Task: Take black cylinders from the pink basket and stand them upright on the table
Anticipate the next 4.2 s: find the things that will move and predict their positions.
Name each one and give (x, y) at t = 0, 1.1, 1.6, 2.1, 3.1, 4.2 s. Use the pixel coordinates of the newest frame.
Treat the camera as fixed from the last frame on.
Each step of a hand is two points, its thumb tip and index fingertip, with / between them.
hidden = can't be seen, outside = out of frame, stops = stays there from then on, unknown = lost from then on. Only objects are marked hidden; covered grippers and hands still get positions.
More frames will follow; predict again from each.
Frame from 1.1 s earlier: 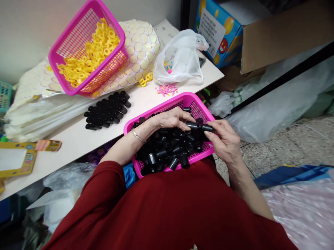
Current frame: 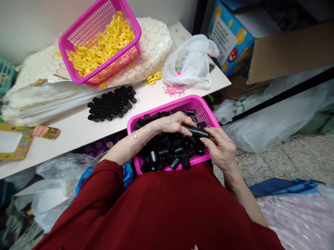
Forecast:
black cylinder: (201, 133) (94, 127) (102, 123) stops
left hand: (192, 137)/(197, 134) (103, 125)/(98, 125) (107, 127)/(98, 126) (142, 131)/(141, 130) (180, 130)/(182, 132) (181, 130)/(183, 122)
right hand: (200, 137)/(201, 129) (194, 118)/(191, 118) (194, 119)/(191, 119) (195, 123)/(192, 116) (201, 133)/(195, 132) (199, 145)/(195, 143)

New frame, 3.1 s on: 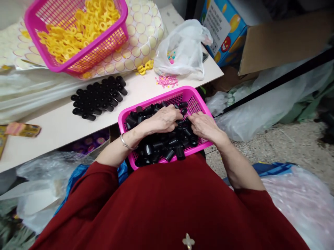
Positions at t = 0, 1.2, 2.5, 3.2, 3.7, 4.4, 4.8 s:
left hand: (174, 122)/(176, 124) (175, 122)/(177, 114) (180, 137)/(186, 123) (162, 124)/(161, 123) (171, 132)/(167, 125) (164, 121)/(163, 115) (164, 121)/(164, 116)
right hand: (194, 124)/(189, 124) (193, 136)/(189, 135) (196, 118)/(205, 105) (171, 146)/(169, 149) (174, 123)/(175, 119) (172, 125)/(167, 120) (172, 125)/(167, 121)

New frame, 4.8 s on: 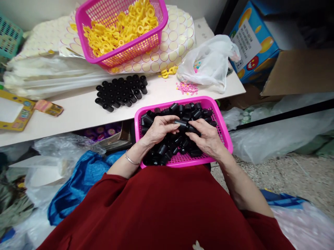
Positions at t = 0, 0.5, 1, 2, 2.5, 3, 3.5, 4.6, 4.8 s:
black cylinder: (187, 126) (186, 129) (164, 127) (126, 107) stops
black cylinder: hidden hidden hidden (192, 150) (206, 143) (214, 140) (238, 139) (219, 137) (205, 132)
left hand: (182, 125)/(181, 120) (186, 129)/(185, 126) (164, 133)/(162, 123) (157, 131)/(150, 134) (165, 153)/(161, 151) (183, 129)/(182, 126) (209, 143)/(204, 134) (216, 139)/(205, 134) (205, 134)/(199, 133)
right hand: (188, 131)/(184, 126) (181, 133)/(185, 120) (202, 124)/(202, 119) (193, 151)/(192, 151) (199, 149)/(198, 138) (202, 145)/(205, 136) (224, 140)/(227, 130) (204, 140)/(214, 134) (195, 138)/(201, 129)

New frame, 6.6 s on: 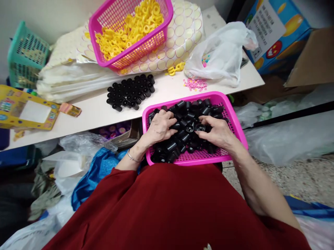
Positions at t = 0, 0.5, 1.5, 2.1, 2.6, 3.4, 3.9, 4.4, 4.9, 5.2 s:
black cylinder: (200, 128) (203, 131) (204, 132) (197, 129) (171, 114) (126, 107) stops
black cylinder: hidden hidden hidden hidden hidden hidden (189, 125) (188, 124) (186, 125) (180, 123)
left hand: (176, 129)/(174, 125) (184, 127)/(186, 125) (196, 119)/(191, 116) (197, 123)/(192, 119) (178, 115)/(173, 108) (170, 116)/(165, 116) (179, 129)/(177, 125) (179, 128)/(177, 125) (181, 129)/(178, 127) (182, 128)/(181, 122)
right hand: (196, 130)/(199, 127) (195, 135)/(197, 128) (196, 134)/(197, 126) (196, 133)/(196, 126) (186, 131)/(190, 122) (192, 120)/(188, 120) (190, 127)/(184, 123) (190, 126)/(183, 123) (187, 128)/(181, 125) (182, 123)/(185, 117)

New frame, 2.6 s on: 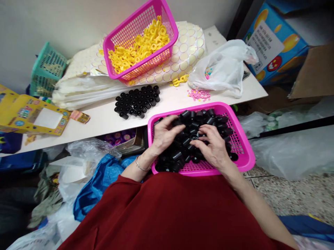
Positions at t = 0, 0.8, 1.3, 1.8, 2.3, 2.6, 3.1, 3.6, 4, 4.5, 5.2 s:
black cylinder: (177, 124) (134, 115) (134, 115) (134, 115) (134, 115) (134, 115) hidden hidden hidden hidden hidden
black cylinder: hidden hidden (194, 134) (193, 134) (191, 134) (185, 132) (148, 112) (148, 109) (151, 110) stops
left hand: (184, 125)/(178, 117) (176, 125)/(171, 124) (184, 138)/(182, 134) (184, 137)/(182, 134) (186, 138)/(183, 135) (187, 137)/(186, 131) (154, 114)/(150, 110) (151, 111)/(147, 111) (187, 145)/(184, 141) (185, 141)/(190, 139) (189, 147)/(191, 145)
right hand: (191, 140)/(196, 132) (197, 129)/(193, 128) (196, 136)/(189, 133) (195, 136)/(188, 132) (193, 137)/(186, 134) (187, 132)/(190, 126) (193, 142)/(190, 138) (191, 133)/(193, 130) (196, 141)/(191, 134) (201, 144)/(193, 139) (203, 144)/(196, 139)

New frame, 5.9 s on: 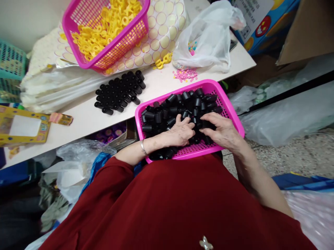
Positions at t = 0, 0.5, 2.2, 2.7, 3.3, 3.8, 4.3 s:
black cylinder: (205, 124) (201, 130) (153, 104) (128, 103) stops
left hand: (186, 140)/(190, 137) (196, 132)/(196, 128) (159, 103)/(155, 97) (132, 104)/(129, 105) (174, 128)/(179, 129) (184, 126)/(187, 119) (185, 125)/(184, 128)
right hand: (202, 128)/(196, 121) (204, 133)/(196, 128) (188, 124)/(187, 115) (183, 131)/(186, 129) (195, 134)/(195, 127) (201, 134)/(201, 124) (199, 130)/(198, 122)

